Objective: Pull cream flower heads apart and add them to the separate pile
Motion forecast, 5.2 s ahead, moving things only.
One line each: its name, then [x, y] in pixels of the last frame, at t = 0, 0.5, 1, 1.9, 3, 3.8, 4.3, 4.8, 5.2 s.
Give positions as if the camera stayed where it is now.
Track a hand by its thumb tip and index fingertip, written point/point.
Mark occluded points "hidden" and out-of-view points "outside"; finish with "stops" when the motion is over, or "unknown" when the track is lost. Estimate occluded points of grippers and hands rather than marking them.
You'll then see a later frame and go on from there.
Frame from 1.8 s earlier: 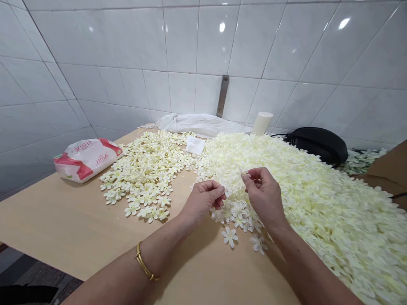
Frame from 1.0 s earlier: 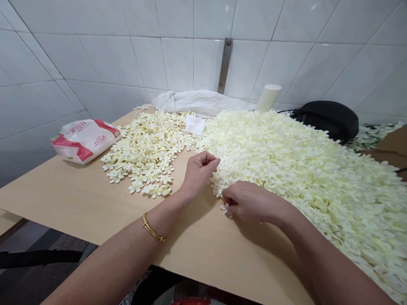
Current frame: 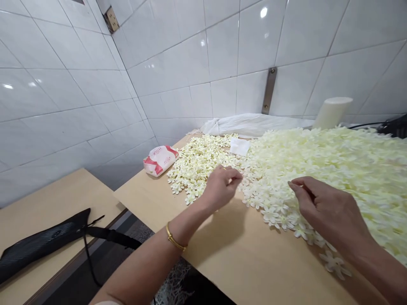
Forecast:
layered cream flower head: hidden hidden [232, 187] [269, 211] [257, 196] [269, 193] [271, 191] [268, 198] [270, 196]
left hand: [240, 179]/[243, 187] [221, 204]/[215, 200] [227, 185]/[227, 193] [266, 213]/[261, 209] [262, 201]/[255, 200] [273, 193]/[269, 192] [267, 191]/[273, 192] [270, 200]/[264, 196] [273, 192]/[275, 205]
right hand: [292, 187]/[290, 191] [286, 189]/[287, 200] [281, 189]/[277, 198] [266, 206]/[269, 211] [270, 210]/[260, 212] [276, 200]/[265, 198] [277, 192]/[273, 188] [266, 202]/[258, 193] [274, 194]/[289, 214]

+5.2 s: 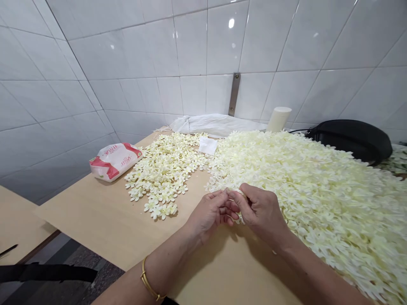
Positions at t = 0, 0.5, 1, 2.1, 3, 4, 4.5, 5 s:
layered cream flower head: [231, 194] [226, 195] [228, 195] [242, 185] [238, 182] [243, 186] [239, 182] [243, 186]
left hand: [234, 190]/[236, 202] [228, 191]/[221, 191] [225, 189]/[229, 194] [248, 184]/[246, 191] [239, 174]/[241, 190] [245, 184]/[239, 184] [241, 191]/[239, 178] [247, 188]/[237, 186]
right hand: [235, 192]/[247, 210] [224, 202]/[221, 194] [230, 197]/[218, 188] [243, 184]/[254, 203] [242, 187]/[236, 186] [244, 181]/[247, 188] [239, 185]/[242, 190] [244, 178]/[244, 186]

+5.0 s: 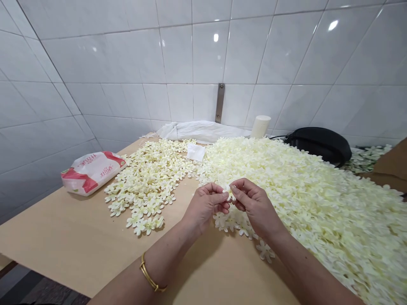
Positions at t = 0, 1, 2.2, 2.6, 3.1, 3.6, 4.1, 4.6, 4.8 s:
layered cream flower head: [230, 193] [228, 195] [225, 192] [225, 194] [229, 190] [242, 182] [235, 185] [228, 194] [229, 193]
left hand: [233, 195]/[224, 193] [231, 189]/[224, 194] [228, 185]/[222, 192] [228, 186]/[221, 194] [231, 189]/[225, 194] [233, 195]/[223, 195] [233, 191]/[225, 191] [228, 194]/[224, 195] [225, 191]/[222, 193]
right hand: [230, 185]/[231, 193] [229, 188]/[230, 197] [225, 196]/[222, 192] [223, 197]/[227, 195] [232, 187]/[234, 193] [244, 176]/[243, 185] [238, 179]/[233, 191] [223, 197]/[225, 197] [225, 193]/[223, 189]

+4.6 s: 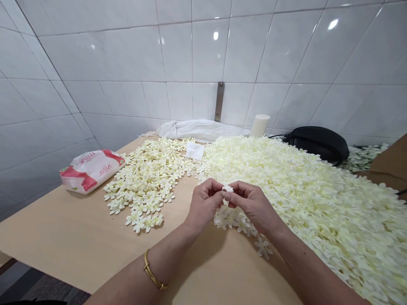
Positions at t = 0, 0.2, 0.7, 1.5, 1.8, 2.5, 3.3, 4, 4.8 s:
layered cream flower head: [227, 191] [227, 191] [224, 186] [222, 191] [223, 189] [235, 186] [217, 203] [223, 194] [220, 195]
left hand: [227, 192]/[223, 193] [223, 189]/[220, 191] [222, 177]/[225, 192] [225, 184]/[220, 190] [225, 182]/[220, 190] [227, 192]/[221, 193] [219, 205]/[217, 207] [225, 193]/[216, 199] [218, 193]/[208, 190]
right hand: [221, 194]/[224, 195] [224, 190]/[222, 187] [233, 191]/[222, 184] [227, 193]/[218, 198] [227, 190]/[217, 193] [234, 184]/[232, 188] [217, 200]/[223, 216] [228, 194]/[227, 197] [228, 185]/[233, 197]

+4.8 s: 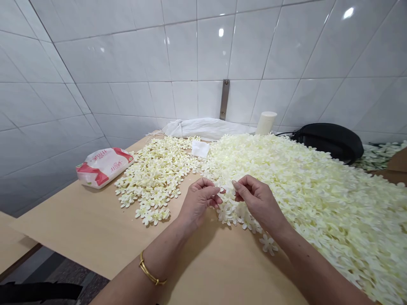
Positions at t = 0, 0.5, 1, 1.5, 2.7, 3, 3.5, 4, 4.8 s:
left hand: [223, 189]/[213, 187] [231, 194]/[221, 194] [229, 187]/[223, 189] [229, 195]/[223, 184] [234, 195]/[229, 200] [229, 194]/[225, 196] [231, 189]/[225, 194] [226, 192]/[218, 194] [232, 198]/[226, 196]
right hand: [233, 182]/[238, 193] [232, 180]/[232, 193] [232, 184]/[236, 193] [233, 183]/[231, 196] [228, 184]/[231, 201] [230, 181]/[231, 199] [229, 183]/[233, 197] [232, 182]/[237, 189] [224, 191]/[227, 194]

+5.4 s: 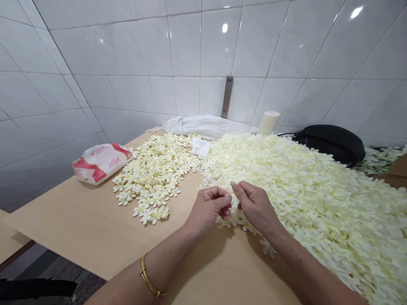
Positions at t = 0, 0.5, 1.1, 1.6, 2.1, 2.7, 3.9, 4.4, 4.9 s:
layered cream flower head: [233, 201] [227, 193] [233, 194] [228, 194] [230, 195] [229, 195] [225, 192] [228, 195] [227, 197]
left hand: [237, 198]/[231, 203] [231, 191]/[224, 201] [236, 197]/[228, 202] [232, 195]/[224, 199] [236, 199]/[230, 202] [234, 196]/[227, 199] [229, 193]/[224, 195] [231, 196]/[226, 196] [230, 196]/[225, 200]
right hand: [229, 184]/[242, 203] [229, 187]/[228, 188] [234, 182]/[240, 199] [251, 177]/[251, 175] [229, 189]/[235, 200] [229, 186]/[234, 205] [249, 180]/[249, 181] [231, 192]/[228, 202] [230, 194]/[226, 206]

